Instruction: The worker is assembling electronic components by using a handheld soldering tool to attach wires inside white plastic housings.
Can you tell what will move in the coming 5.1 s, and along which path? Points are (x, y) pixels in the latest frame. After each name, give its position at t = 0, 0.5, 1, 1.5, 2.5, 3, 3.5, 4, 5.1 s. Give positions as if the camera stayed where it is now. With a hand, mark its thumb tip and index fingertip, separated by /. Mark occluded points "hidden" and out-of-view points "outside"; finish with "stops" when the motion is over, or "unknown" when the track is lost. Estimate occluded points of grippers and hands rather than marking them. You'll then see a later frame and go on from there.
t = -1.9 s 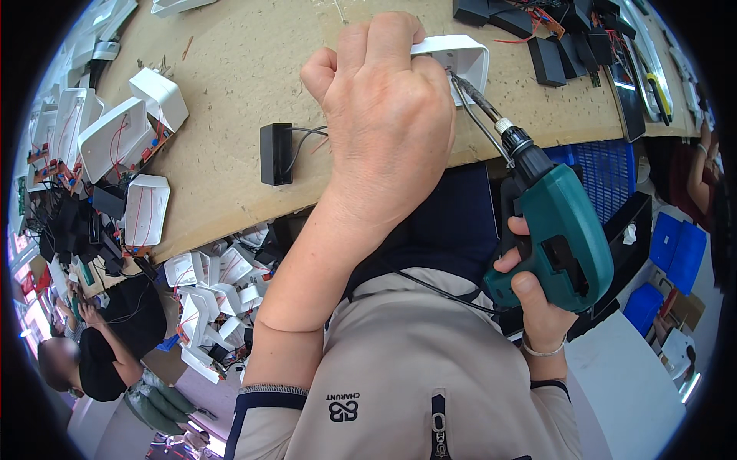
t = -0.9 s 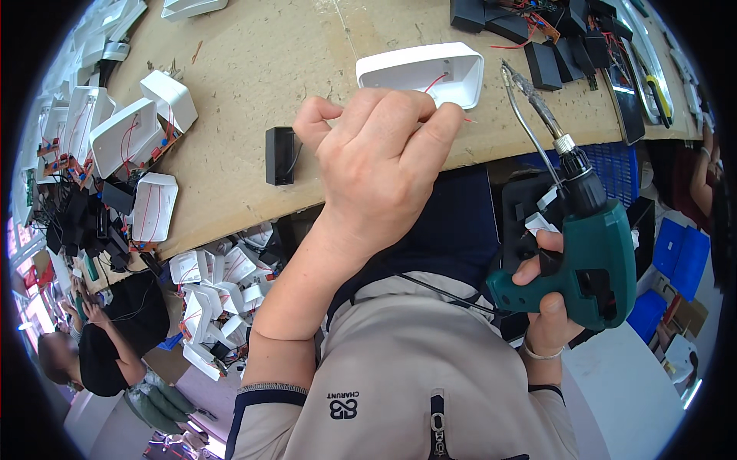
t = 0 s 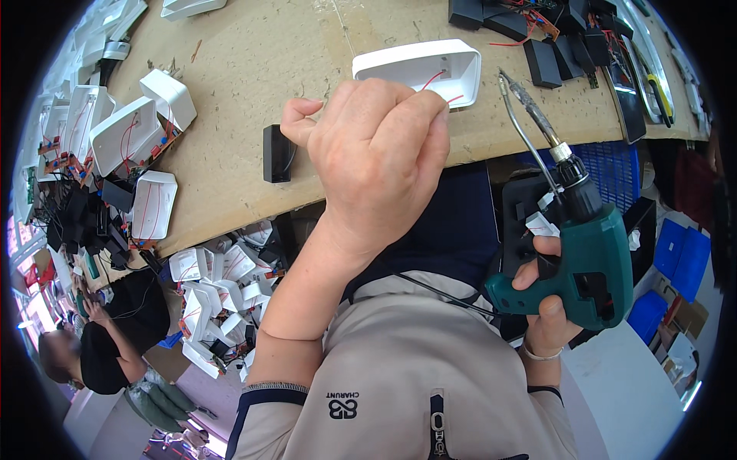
green soldering gun: (593, 260) (572, 249) (567, 234) (566, 218) (567, 217) (567, 221) (569, 222) (594, 243) (607, 207)
white plastic housing: (418, 71) (442, 69) (445, 70) (442, 68) (443, 69) (443, 68) (447, 69) (458, 72) hidden
left hand: (428, 116)/(436, 114) (423, 78)/(424, 76) (423, 77)/(425, 72) (422, 75)/(423, 73) (422, 76)/(424, 71) (419, 77)/(418, 79) (426, 76)/(425, 72) (440, 86)/(434, 88) unknown
right hand: (550, 301)/(567, 226) (530, 288)/(542, 222) (523, 273)/(537, 209) (521, 256)/(536, 199) (518, 258)/(541, 203) (517, 263)/(546, 198) (517, 265)/(547, 198) (548, 281)/(572, 218) (573, 244)/(575, 186)

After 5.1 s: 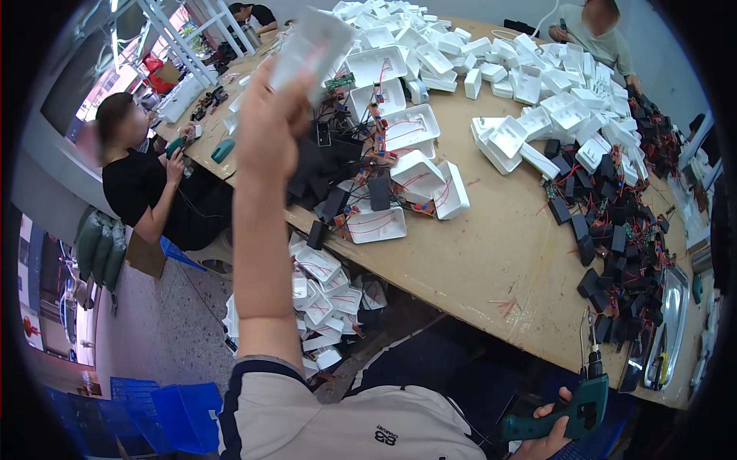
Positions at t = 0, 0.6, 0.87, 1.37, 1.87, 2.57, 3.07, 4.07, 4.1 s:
green soldering gun: (587, 405) (588, 398) (592, 391) (599, 391) (593, 415) stops
white plastic housing: (507, 137) (507, 137) (521, 170) (544, 240) (556, 310) (551, 307) stops
black module with wired circuit board: hidden hidden hidden hidden (585, 231) (565, 208) (477, 260) (455, 255) (457, 255)
left hand: (307, 77)/(299, 59) (315, 33)/(277, 22) (475, 77)/(474, 66) (509, 136)/(508, 138) (556, 304)/(565, 292) (559, 236)/(560, 227) (490, 254)/(477, 246) (504, 246)/(498, 239) (506, 246)/(501, 239)
right hand: (561, 416)/(576, 392) (567, 410)/(578, 385) (567, 407)/(570, 382) (580, 397)/(583, 375) (573, 428)/(586, 401) (571, 433)/(584, 408) (571, 429)/(582, 402) stops

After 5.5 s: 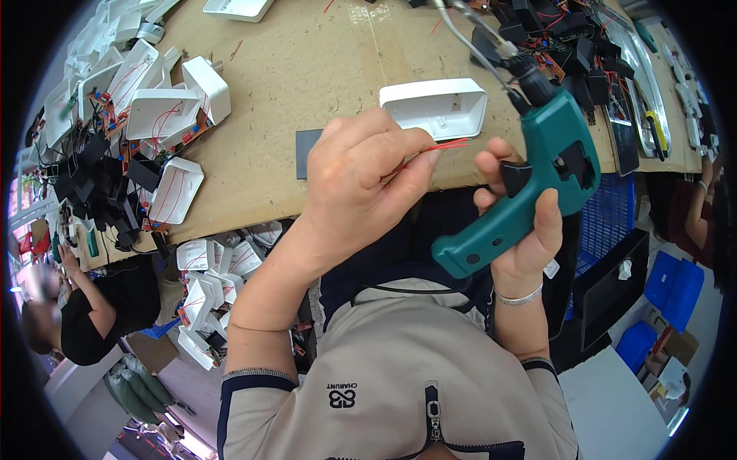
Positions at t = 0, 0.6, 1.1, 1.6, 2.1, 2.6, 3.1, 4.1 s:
green soldering gun: (558, 155) (594, 200) (587, 268) (565, 274) (559, 261) (552, 249) (553, 237) (552, 243)
white plastic housing: (434, 109) (434, 109) (434, 109) (442, 109) (450, 107) stops
left hand: (427, 161)/(429, 154) (433, 141)/(432, 139) (427, 134)/(426, 134) (432, 123)/(428, 117) (444, 112)/(439, 110) (444, 107)/(438, 104) (458, 97)/(451, 94) (452, 98)/(447, 92)
right hand: (557, 190)/(517, 131) (573, 230)/(558, 171) (554, 302)/(560, 237) (528, 305)/(539, 245) unknown

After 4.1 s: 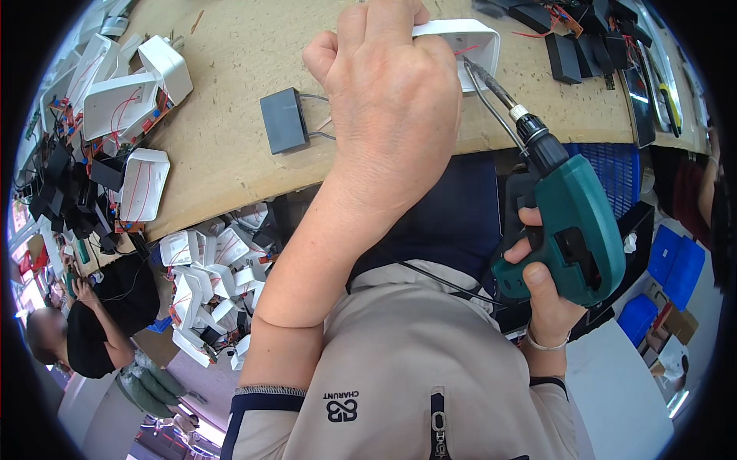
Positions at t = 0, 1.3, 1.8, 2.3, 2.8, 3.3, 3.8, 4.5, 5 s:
green soldering gun: (578, 224) (615, 258) (617, 256) (601, 257) (590, 231) (592, 213) (592, 207) (592, 209) (588, 211)
white plastic housing: (456, 53) (452, 55) (435, 47) (455, 52) (457, 53) (460, 52) stops
left hand: (455, 45)/(449, 38) (439, 76)/(442, 69) (448, 79)/(463, 72) (441, 66)/(444, 61) (433, 56)/(436, 51) (433, 56)/(437, 53) (427, 55)/(432, 60) unknown
right hand: (534, 263)/(552, 199) (570, 298)/(590, 221) (574, 296)/(597, 219) (561, 298)/(571, 223) (552, 269)/(561, 202) (554, 251)/(563, 186) (552, 246)/(563, 183) (546, 248)/(561, 193) (544, 249)/(555, 195)

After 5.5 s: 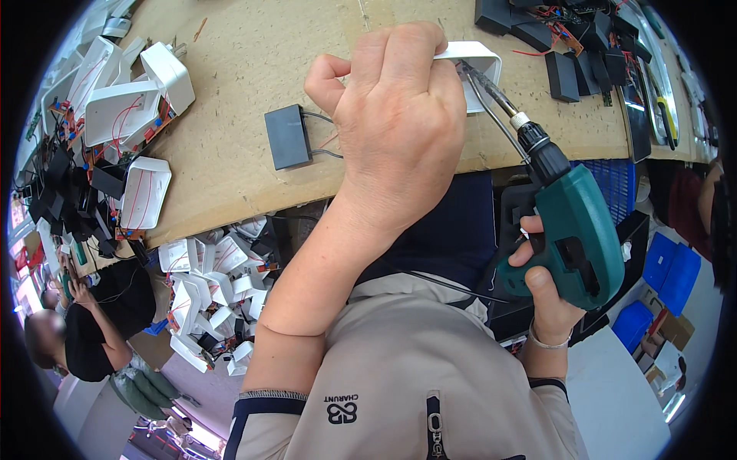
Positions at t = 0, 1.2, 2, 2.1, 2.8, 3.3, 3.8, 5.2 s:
green soldering gun: (579, 230) (613, 259) hidden (700, 210) (634, 197) (632, 202) (636, 226) (629, 209)
white plastic housing: (464, 72) (464, 77) (103, 115) hidden hidden hidden hidden hidden
white plastic housing: hidden hidden outside outside outside outside (410, 73) (400, 73)
left hand: (431, 82)/(434, 87) (452, 125)/(446, 61) (136, 187)/(92, 118) unknown
right hand: (534, 269)/(552, 206) (573, 297)/(591, 226) (692, 296)/(690, 178) (665, 281)/(664, 162) (612, 262)/(601, 166) (613, 252)/(602, 173) (617, 267)/(612, 196) (613, 252)/(601, 181)

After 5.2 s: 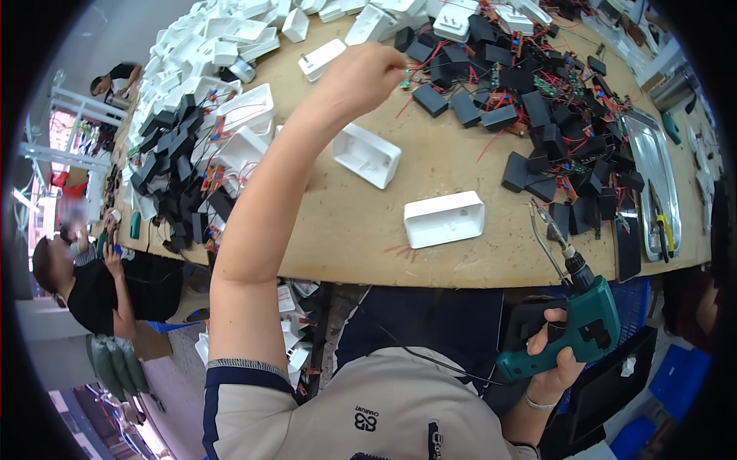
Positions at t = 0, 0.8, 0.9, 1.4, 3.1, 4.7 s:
green soldering gun: (591, 319) (594, 320) (594, 319) (595, 324) (580, 307) (544, 282)
black module with wired circuit board: hidden (410, 96) (405, 71) (397, 48) (353, 222) (373, 229)
black module with wired circuit board: (430, 100) (454, 150) (454, 150) (454, 150) (454, 150) hidden
left hand: (411, 71)/(398, 62) (413, 115)/(419, 88) (414, 93)/(421, 62) (392, 52)/(392, 39) (376, 233)/(361, 211) (421, 270)/(432, 262)
right hand: (570, 349)/(574, 299) (573, 349)/(580, 300) (572, 348)/(579, 300) (572, 352)/(581, 302) (573, 349)/(552, 291) (542, 319)/(525, 255)

